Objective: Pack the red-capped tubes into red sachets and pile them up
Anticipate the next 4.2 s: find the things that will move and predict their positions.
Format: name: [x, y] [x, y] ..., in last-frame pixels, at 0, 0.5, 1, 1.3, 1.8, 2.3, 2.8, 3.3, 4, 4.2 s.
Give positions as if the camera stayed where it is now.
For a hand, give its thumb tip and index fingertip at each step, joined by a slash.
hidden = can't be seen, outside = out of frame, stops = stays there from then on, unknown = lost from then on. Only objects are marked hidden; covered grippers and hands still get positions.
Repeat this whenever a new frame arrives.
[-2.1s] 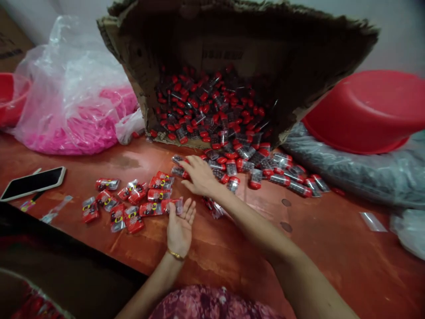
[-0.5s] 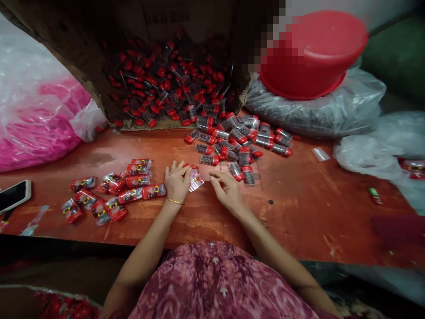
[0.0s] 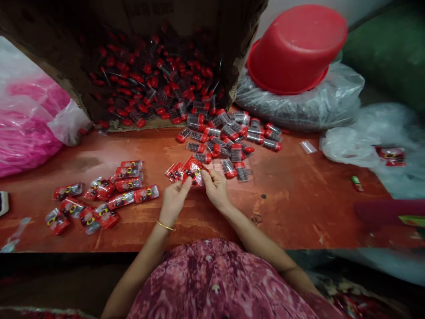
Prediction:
red-capped tube: [228, 167] [228, 167] [228, 167] [228, 167] [222, 173] [221, 182] [218, 193] [215, 191] [203, 182] [199, 179]
red printed sachet: [193, 171] [206, 164] [206, 164] [199, 176] [198, 181] [193, 181] [198, 180] [201, 185] [195, 176] [193, 176]
left hand: [191, 177]/[192, 180] [193, 178]/[193, 181] [186, 173]/[181, 180] [201, 174]/[200, 179] [199, 175]/[198, 178] [193, 174]/[194, 179] [198, 173]/[199, 181] [199, 175]/[200, 181] [201, 178]/[197, 175] [205, 180]/[204, 181]
right hand: [202, 170]/[207, 184] [213, 167]/[211, 177] [211, 168]/[209, 172] [204, 175]/[200, 184] [232, 176]/[225, 170] [219, 188]/[217, 176] [217, 202]/[216, 187] [213, 199]/[211, 185] [209, 187]/[208, 179] [207, 183]/[211, 184]

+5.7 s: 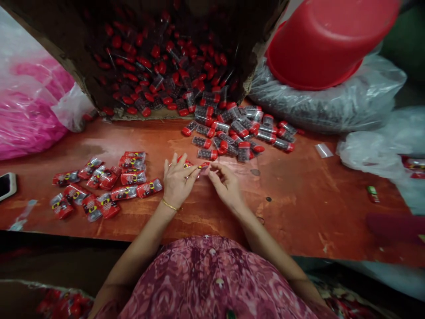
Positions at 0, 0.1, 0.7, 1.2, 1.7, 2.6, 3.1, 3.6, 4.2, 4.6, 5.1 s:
red-capped tube: [246, 171] [246, 171] [246, 171] [224, 180] [226, 193] [208, 189] [204, 185] [197, 184] [194, 188] [182, 184] hidden
red printed sachet: [198, 167] [196, 168] [190, 180] [192, 179] [197, 179] [199, 172] [197, 168] [193, 171] [188, 175] [180, 176] [173, 176]
left hand: [198, 171]/[199, 166] [199, 174]/[198, 165] [197, 183]/[198, 184] [193, 174]/[192, 178] [197, 173]/[197, 179] [208, 180]/[205, 178] [208, 176]/[211, 180] [200, 176]/[206, 182] [199, 176]/[208, 176] [193, 173]/[201, 179] [173, 172]/[183, 176]
right hand: [211, 173]/[209, 169] [205, 170]/[204, 174] [201, 183]/[198, 190] [218, 185]/[221, 174] [233, 194]/[223, 190] [219, 186]/[210, 190] [217, 185]/[211, 185] [212, 184]/[209, 184] [211, 186]/[206, 185] [203, 179]/[199, 180] [191, 176]/[195, 178]

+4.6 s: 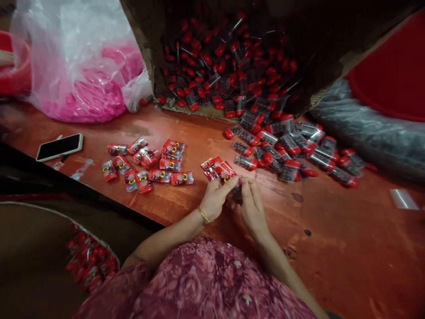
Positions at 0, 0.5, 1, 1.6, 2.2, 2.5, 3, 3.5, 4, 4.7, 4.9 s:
red-capped tube: [245, 162] [245, 162] [252, 174] [273, 183] [273, 183] [273, 183] [270, 183] [272, 197] [262, 205] [261, 202] [262, 200]
red printed sachet: [226, 174] [215, 172] [129, 186] stops
red printed sachet: hidden hidden hidden [219, 166] [235, 168] [235, 177] [236, 176] [237, 177] [242, 185] [239, 180] [244, 178]
left hand: [239, 175]/[240, 183] [215, 169]/[222, 175] [171, 155]/[182, 158] [218, 165]/[220, 164] [231, 176]/[229, 179] [239, 181]/[233, 181] [242, 173]/[236, 176] [241, 172]/[234, 177] [243, 174]/[236, 185] [245, 181]/[241, 183] [255, 189]/[246, 182]
right hand: [244, 184]/[237, 184] [231, 178]/[232, 181] [263, 176]/[249, 170] [255, 186]/[247, 182] [245, 173]/[239, 184] [242, 179]/[236, 189] [257, 181]/[258, 183] [270, 199]/[270, 197] [261, 206]/[260, 203] [260, 202]/[259, 200] [258, 201]/[257, 197]

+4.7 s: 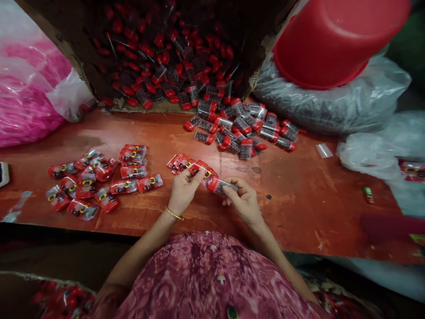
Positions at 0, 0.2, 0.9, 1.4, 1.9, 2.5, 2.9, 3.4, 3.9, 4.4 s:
red-capped tube: [222, 187] [222, 185] [206, 176] [202, 175] hidden hidden hidden hidden hidden hidden
red-capped tube: [246, 149] [246, 149] [246, 149] [246, 149] [235, 147] [235, 163] stops
red printed sachet: [202, 171] [204, 169] [196, 169] [199, 172] [109, 175] hidden hidden hidden hidden hidden
red printed sachet: hidden hidden hidden hidden hidden [186, 165] [187, 163] [189, 167] [199, 164] [205, 169]
left hand: [206, 172]/[205, 174] [214, 177]/[208, 172] [205, 169]/[206, 175] [209, 179]/[209, 184] [114, 172]/[130, 172] [189, 165]/[185, 161] [186, 161]/[187, 160] [188, 162]/[189, 163] [195, 161]/[196, 161] [209, 175]/[209, 176]
right hand: [222, 187]/[223, 185] [220, 186]/[220, 182] [212, 184]/[209, 184] [201, 188]/[209, 194] [228, 154]/[237, 147] [232, 174]/[233, 165] [231, 173]/[230, 168] [212, 175]/[209, 173] [203, 169]/[198, 168] [213, 172]/[212, 184]

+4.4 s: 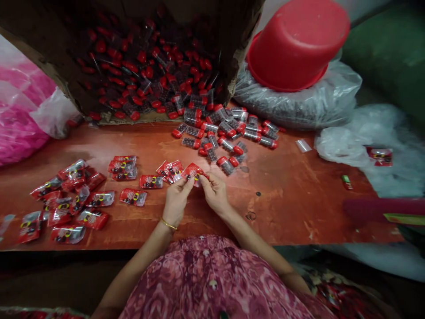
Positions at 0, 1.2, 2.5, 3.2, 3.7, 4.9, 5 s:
red-capped tube: [225, 166] [216, 192] [201, 183] [202, 178] [197, 182] [198, 186] [199, 185]
red printed sachet: [194, 174] [197, 180] [188, 168] [190, 169] [186, 173] stops
left hand: [197, 179]/[198, 180] [197, 177]/[197, 186] [203, 172]/[204, 174] [200, 178]/[205, 181] [202, 178]/[203, 176] [178, 160]/[185, 166] [176, 160]/[183, 165]
right hand: [201, 176]/[202, 187] [222, 190]/[216, 190] [204, 186]/[203, 184] [204, 184]/[202, 182] [201, 186]/[197, 182] [202, 190]/[200, 189] [204, 189]/[201, 188]

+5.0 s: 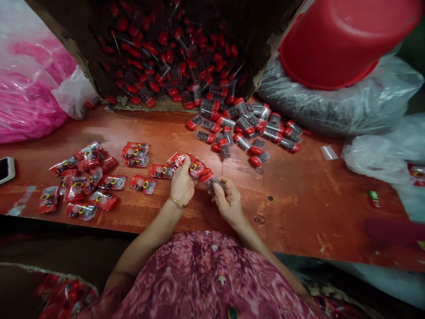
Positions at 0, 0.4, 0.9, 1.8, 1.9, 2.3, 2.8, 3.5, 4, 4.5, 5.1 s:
red-capped tube: [211, 181] [207, 192] [212, 196] [215, 187] [216, 185] [219, 184] [220, 182] [240, 177] [237, 184] [236, 181] [234, 186]
red printed sachet: [197, 167] [199, 163] [203, 168] [206, 172] [207, 171] [207, 168] [211, 161] [212, 168] [210, 189] [207, 173] [207, 172]
left hand: [189, 152]/[196, 158] [191, 150]/[200, 152] [197, 155]/[206, 160] [210, 159]/[213, 171] [212, 161]/[214, 171] [223, 174]/[219, 172] [214, 171]/[215, 182] [209, 172]/[205, 180] [210, 186]/[200, 192] [215, 174]/[213, 174] [211, 168]/[205, 177]
right hand: [215, 186]/[212, 184] [209, 192]/[207, 192] [214, 195]/[211, 197] [222, 186]/[218, 188] [223, 186]/[219, 187] [226, 182]/[221, 183] [226, 180]/[220, 180] [233, 184]/[232, 180] [221, 186]/[221, 183] [226, 175]/[219, 179] [236, 183]/[240, 182]

